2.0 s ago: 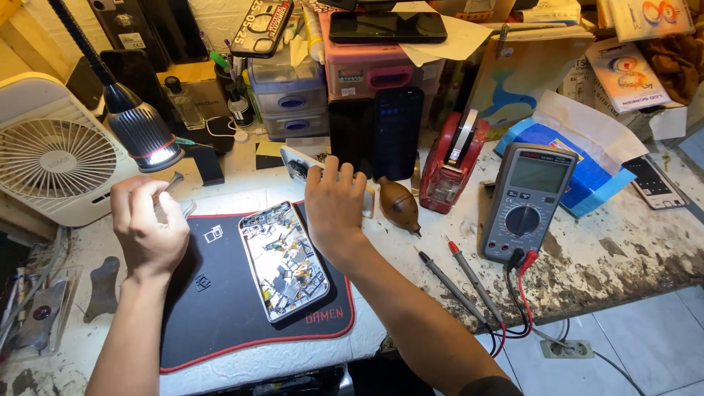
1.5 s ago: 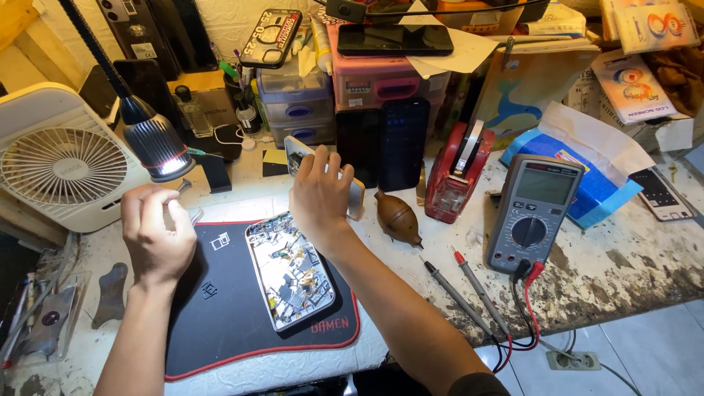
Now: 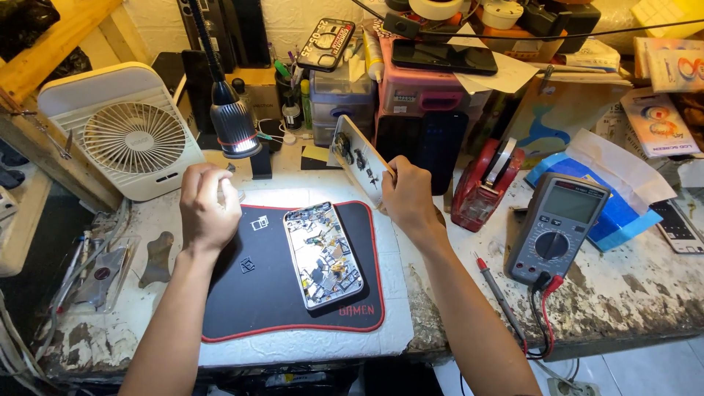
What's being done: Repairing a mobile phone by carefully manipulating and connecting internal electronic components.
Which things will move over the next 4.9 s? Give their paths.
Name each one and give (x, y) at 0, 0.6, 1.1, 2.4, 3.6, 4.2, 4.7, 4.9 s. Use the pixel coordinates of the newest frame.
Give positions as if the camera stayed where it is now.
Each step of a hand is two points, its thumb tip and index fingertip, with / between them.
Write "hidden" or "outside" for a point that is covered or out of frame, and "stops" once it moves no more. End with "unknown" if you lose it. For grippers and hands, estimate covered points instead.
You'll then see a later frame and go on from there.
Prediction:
brown rubber air blower: hidden (410, 200) (458, 237) (488, 241) stops
left hand: (220, 181)/(228, 178) (219, 180)/(226, 177) (219, 180)/(226, 178) (225, 184)/(231, 181) (236, 184)/(241, 182) (241, 186)/(237, 200) (241, 186)/(244, 188) (232, 183)/(242, 181)
right hand: (383, 175)/(382, 177) (402, 202)/(415, 187) (467, 254)/(453, 225) (401, 187)/(403, 175) (329, 187)/(344, 202) (363, 183)/(356, 197) (355, 193)/(342, 199) (341, 205)/(337, 202)

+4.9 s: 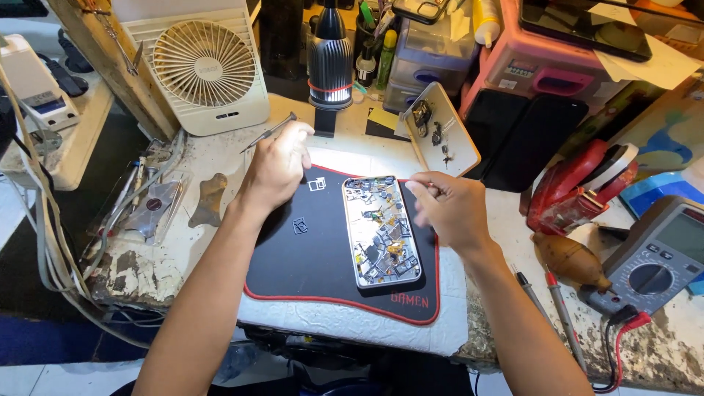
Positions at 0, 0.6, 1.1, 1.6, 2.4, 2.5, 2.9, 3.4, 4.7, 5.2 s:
small metal SIM card tray: hidden hidden hidden hidden (374, 192) (372, 191) (362, 185) (371, 184) (379, 187) (363, 174)
left hand: (300, 139)/(310, 139) (309, 147)/(319, 147) (311, 152)/(319, 149) (322, 156)/(327, 156) (369, 182)/(371, 186) (368, 182)/(369, 186) (357, 172)/(359, 182) (367, 174)/(371, 175) (375, 192)/(378, 187) (362, 177)/(363, 181)
right hand: (415, 187)/(410, 182) (405, 200)/(390, 193) (390, 196)/(389, 189) (395, 195)/(394, 190) (390, 195)/(381, 190) (391, 194)/(381, 189) (395, 196)/(389, 190) (383, 189)/(382, 181) (390, 188)/(381, 192) (389, 195)/(382, 195)

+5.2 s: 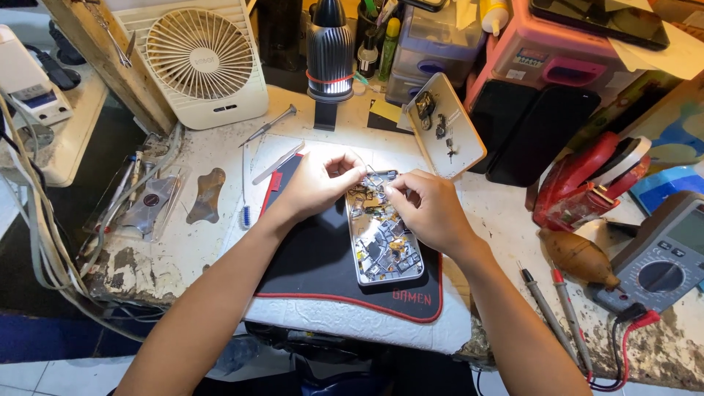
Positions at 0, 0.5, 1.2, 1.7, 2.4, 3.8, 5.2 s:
left hand: (364, 172)/(365, 175) (358, 177)/(356, 180) (358, 190)/(357, 189) (358, 190)/(358, 189) (359, 191)/(356, 189) (360, 213)/(391, 226) (376, 207)/(378, 199)
right hand: (391, 190)/(384, 190) (384, 223)/(378, 222) (395, 237)/(388, 239) (392, 232)/(382, 223) (394, 231)/(383, 220) (417, 197)/(407, 191) (400, 226)/(394, 220)

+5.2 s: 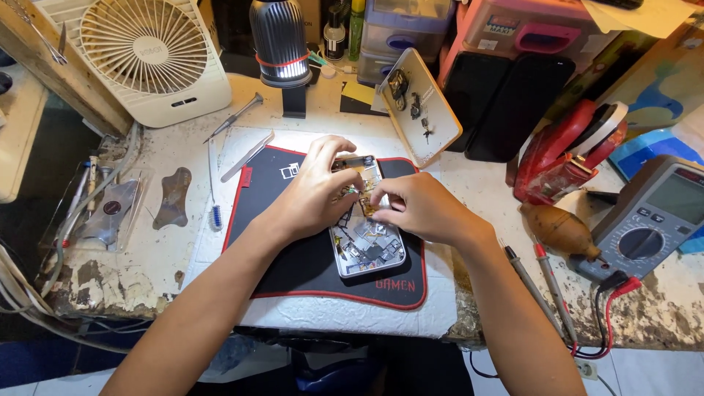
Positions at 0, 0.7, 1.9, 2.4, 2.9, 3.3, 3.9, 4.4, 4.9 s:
left hand: (354, 196)/(354, 188) (359, 202)/(360, 194) (360, 186)/(366, 189) (359, 192)/(358, 209) (359, 190)/(363, 208) (361, 188)/(367, 204) (362, 187)/(364, 203) stops
right hand: (379, 214)/(372, 209) (387, 219)/(383, 217) (377, 177)/(366, 205) (381, 181)/(376, 197) (382, 171)/(375, 181) stops

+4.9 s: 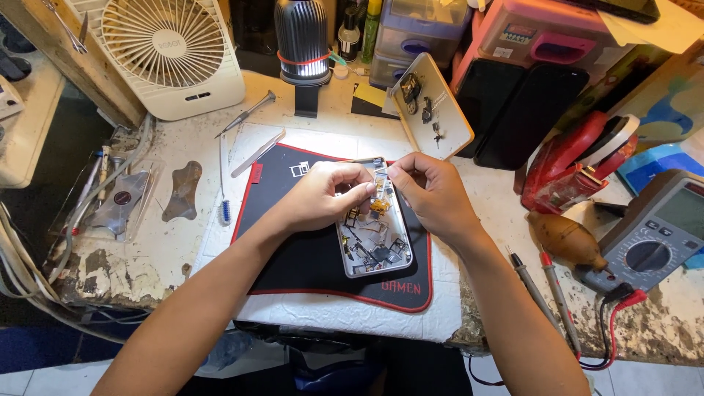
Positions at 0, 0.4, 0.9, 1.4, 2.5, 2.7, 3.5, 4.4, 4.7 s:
left hand: (373, 188)/(370, 205) (372, 192)/(363, 200) (372, 195)/(363, 201) (373, 192)/(368, 201) (361, 166)/(362, 157) (363, 168)/(362, 158) (362, 172)/(370, 159) (362, 170)/(365, 169) (360, 165)/(364, 167)
right hand: (390, 168)/(387, 180) (387, 188)/(383, 184) (385, 192)/(382, 186) (379, 188)/(374, 181) (388, 175)/(376, 174) (384, 175)/(374, 178) (389, 170)/(382, 176) (391, 169)/(385, 171) (389, 175)/(381, 167)

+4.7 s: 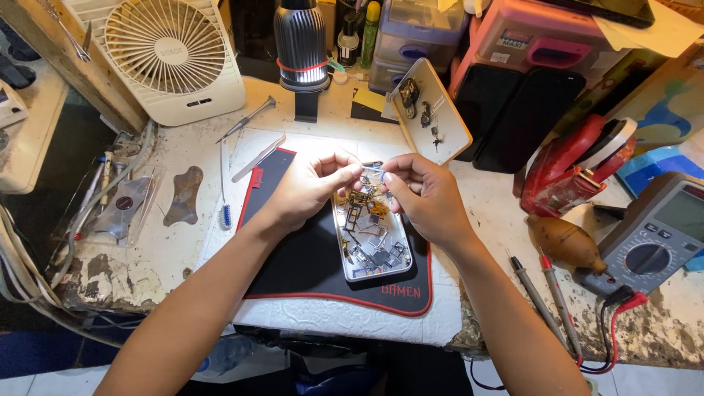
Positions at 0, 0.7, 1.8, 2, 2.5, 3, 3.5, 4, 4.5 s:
left hand: (360, 169)/(364, 171) (369, 183)/(369, 168) (368, 179)/(373, 168) (363, 172)/(369, 166) (368, 179)/(374, 174) (373, 184)/(380, 178) (372, 183)/(378, 178) (375, 193)/(378, 193) (377, 194)/(381, 193)

